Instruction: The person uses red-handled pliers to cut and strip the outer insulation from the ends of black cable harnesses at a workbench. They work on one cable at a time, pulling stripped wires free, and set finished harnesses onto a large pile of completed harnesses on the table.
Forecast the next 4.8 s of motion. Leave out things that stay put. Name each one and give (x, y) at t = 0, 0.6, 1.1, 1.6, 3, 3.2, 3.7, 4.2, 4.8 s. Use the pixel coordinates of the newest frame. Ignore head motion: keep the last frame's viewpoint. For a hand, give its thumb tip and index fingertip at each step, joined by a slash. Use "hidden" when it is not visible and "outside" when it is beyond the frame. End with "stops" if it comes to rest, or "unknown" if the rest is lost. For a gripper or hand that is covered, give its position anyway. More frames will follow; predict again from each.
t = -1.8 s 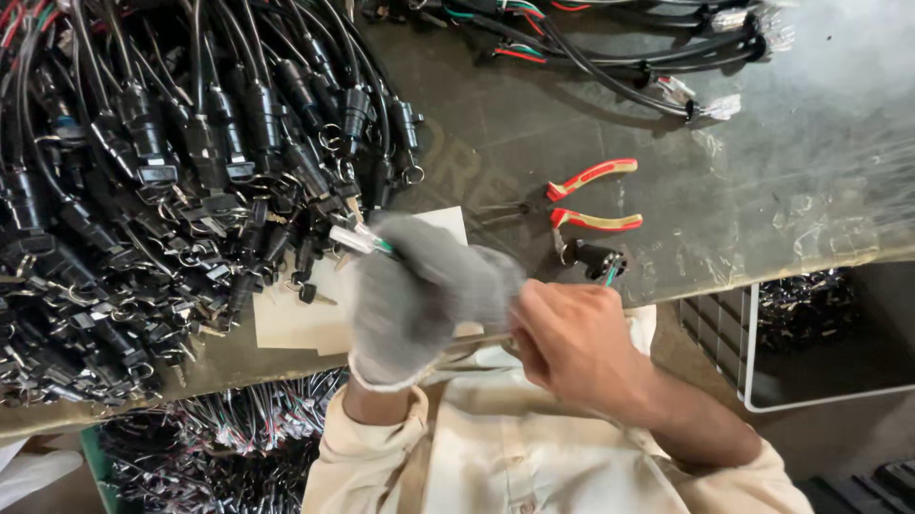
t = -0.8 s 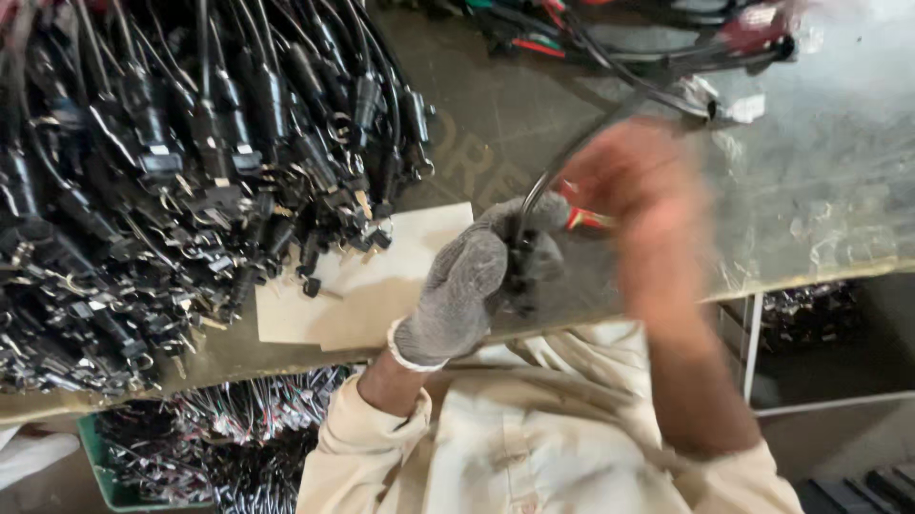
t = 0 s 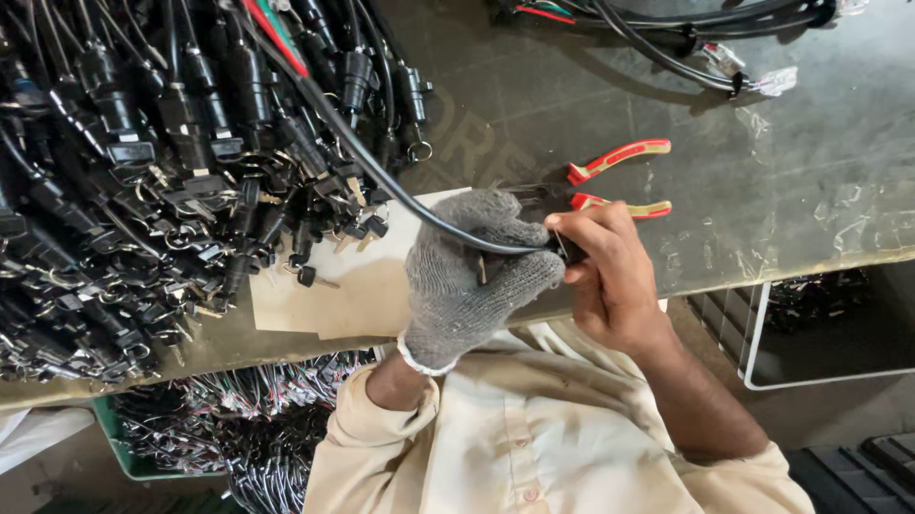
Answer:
red-handled pliers: (595, 186) (595, 186) (595, 186) (595, 186) (619, 192) (643, 255) (582, 255) (582, 268) (580, 274)
black cable harness with key switch: (436, 223) (501, 192) (476, 253) (489, 180) (567, 179) (569, 199) (586, 260) (573, 221) (582, 218)
left hand: (553, 268)/(522, 229) (557, 278)/(561, 247) (554, 321)/(562, 298) (551, 236)/(541, 212) (527, 268)/(536, 244) (513, 276)/(550, 222) (524, 322)/(510, 262) (548, 309)/(526, 238) (522, 282)/(518, 232)
right hand: (570, 253)/(564, 220) (569, 263)/(538, 242) (561, 313)/(518, 285) (542, 277)/(536, 266) (588, 223)/(614, 182) (582, 284)/(576, 249) (527, 247)/(582, 235) (556, 280)/(581, 245) (574, 273)/(591, 258)

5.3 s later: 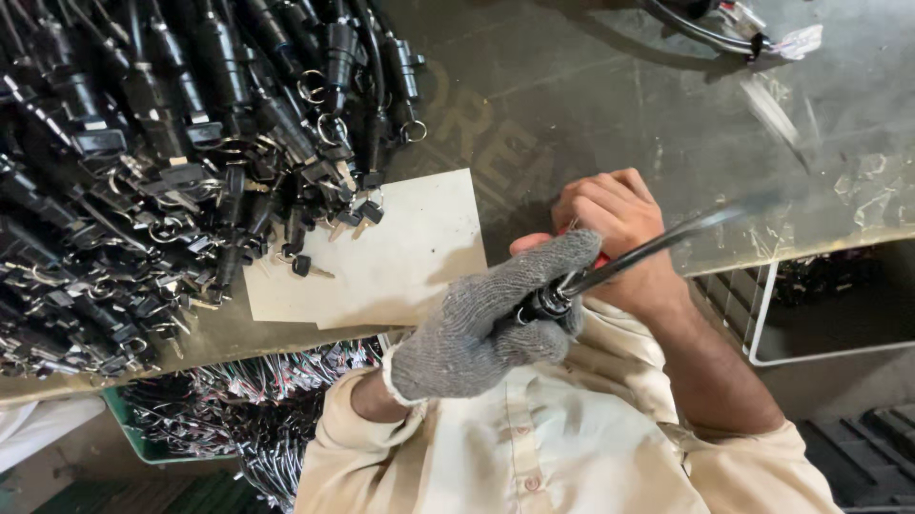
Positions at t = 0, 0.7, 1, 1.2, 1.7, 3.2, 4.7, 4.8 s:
red-handled pliers: (595, 257) (598, 158) stops
black cable harness with key switch: (615, 267) (108, 125) hidden hidden hidden hidden hidden hidden
black cable harness with key switch: hidden hidden hidden (571, 184) (619, 203) (589, 236) (475, 215) (476, 221)
left hand: (551, 328)/(577, 251) (169, 183)/(34, 124) (441, 225)/(378, 155) (486, 212)/(443, 150) (568, 265)/(571, 228) (548, 269)/(561, 244) (554, 280)/(544, 247) (569, 286)/(553, 255)
right hand: (535, 250)/(576, 232) (570, 130)/(613, 53) outside (602, 207)/(614, 204) (670, 217)/(595, 222) (805, 280)/(823, 196) (569, 251)/(563, 253) (580, 261)/(572, 267)

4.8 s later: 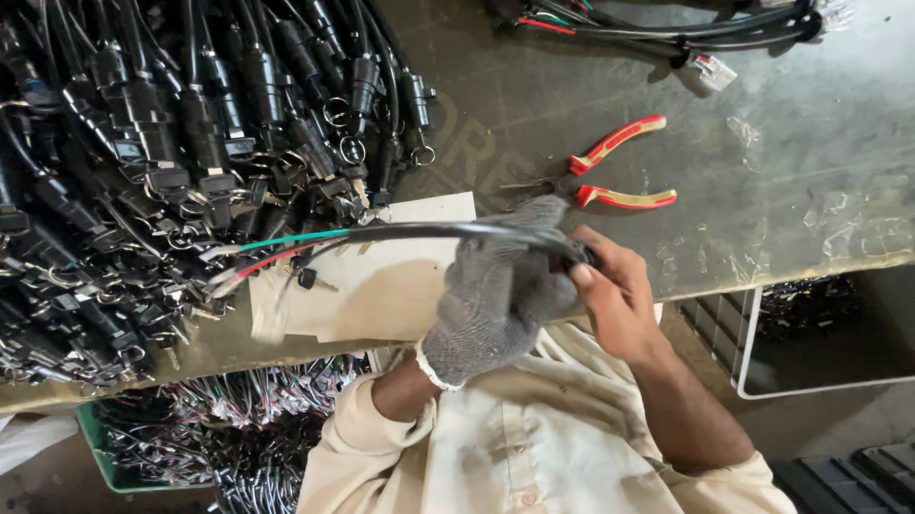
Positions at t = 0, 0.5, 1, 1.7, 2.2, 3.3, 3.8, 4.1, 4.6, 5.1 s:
red-handled pliers: (596, 176) (596, 176) (596, 176) (596, 176) (597, 184) (593, 197) (616, 192) (637, 195) (590, 259) (589, 273)
black cable harness with key switch: (479, 231) (465, 331) (460, 219) (482, 188) (459, 167) (542, 158) (537, 151) (540, 154) (618, 202) (592, 220)
left hand: (566, 292)/(552, 263) (555, 356)/(569, 328) (541, 296)/(558, 257) (569, 294)/(557, 222) (510, 267)/(518, 250) (515, 259)/(524, 236) (518, 255)/(528, 233) (520, 247)/(534, 230) (531, 291)/(549, 226) (557, 334)/(532, 237)
right hand: (576, 272)/(569, 279) (555, 338)/(525, 319) (565, 283)/(572, 251) (565, 261)/(573, 246) (566, 240)/(611, 170) (573, 216)/(620, 177) (591, 218)/(639, 176) (612, 221)/(649, 181) (579, 269)/(578, 239) (565, 278)/(573, 242)

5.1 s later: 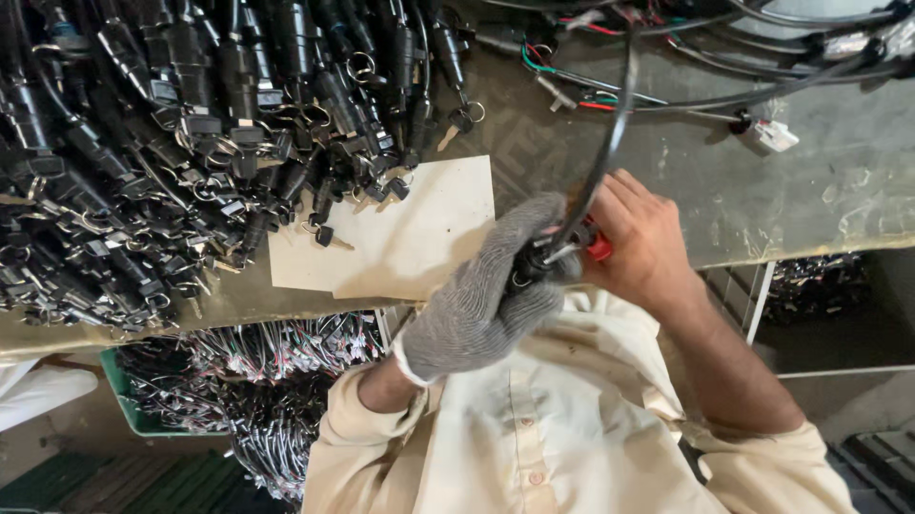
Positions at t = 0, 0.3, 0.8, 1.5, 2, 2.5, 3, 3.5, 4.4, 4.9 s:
red-handled pliers: (589, 240) (569, 243) (592, 251) (648, 229) (641, 236) (614, 249) (598, 259) (591, 259) (575, 217) (569, 197)
black cable harness with key switch: (593, 186) (553, 182) (578, 195) (622, 204) (626, 182) (647, 220) (605, 185) (613, 183) (553, 151) (45, 124)
left hand: (554, 292)/(535, 200) (545, 286)/(506, 218) (559, 293)/(516, 223) (579, 312)/(577, 225) (574, 291)/(567, 210) (584, 329)/(583, 236) (572, 284)/(546, 211) (539, 258)/(550, 217) (525, 256)/(497, 200) (80, 137)/outside
right hand: (568, 246)/(578, 211) (556, 262)/(564, 215) (582, 268)/(588, 227) (619, 186)/(662, 184) (635, 233)/(649, 208) (597, 261)/(619, 229) (578, 260)/(582, 227) (575, 266)/(590, 240) (554, 219)/(583, 200) (512, 222)/(561, 161)

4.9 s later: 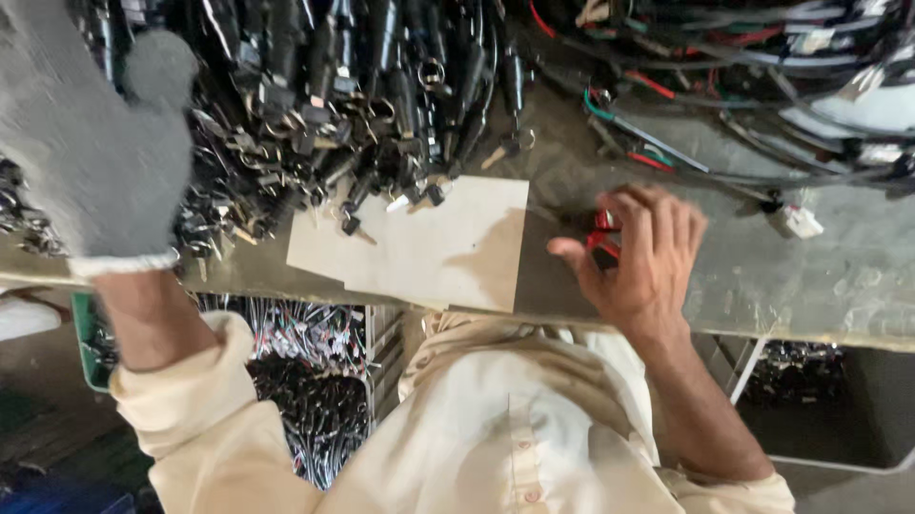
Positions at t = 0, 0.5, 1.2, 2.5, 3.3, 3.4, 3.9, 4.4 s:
red-handled pliers: (600, 233) (581, 231) stops
large pile of aligned key-switch harnesses: (257, 100) (257, 100) (69, 12) (72, 102) (99, 105) (114, 105) (129, 93) (129, 93)
left hand: (143, 71)/outside (337, 266)/(314, 229) (330, 250)/(311, 226) (347, 284)/(327, 237) (385, 119)/(381, 58) (381, 106)/(372, 55) (440, 111)/(413, 60) (382, 134)/(364, 107)
right hand: (541, 245)/(604, 196) (384, 77)/outside (343, 82)/outside (254, 126)/outside (462, 122)/(467, 91) (543, 112)/(561, 74) (596, 145)/(620, 121) (596, 154)/(634, 129)

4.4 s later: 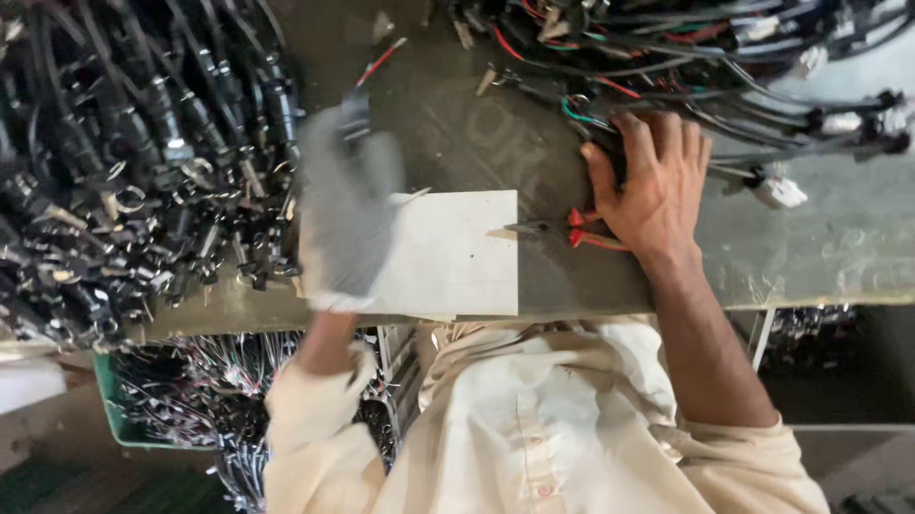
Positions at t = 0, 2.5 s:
tangled bunch of black cable harnesses: (686, 43) (688, 8)
left hand: (378, 159)/(357, 136) outside
right hand: (587, 151)/(621, 121) (620, 71)/(673, 13)

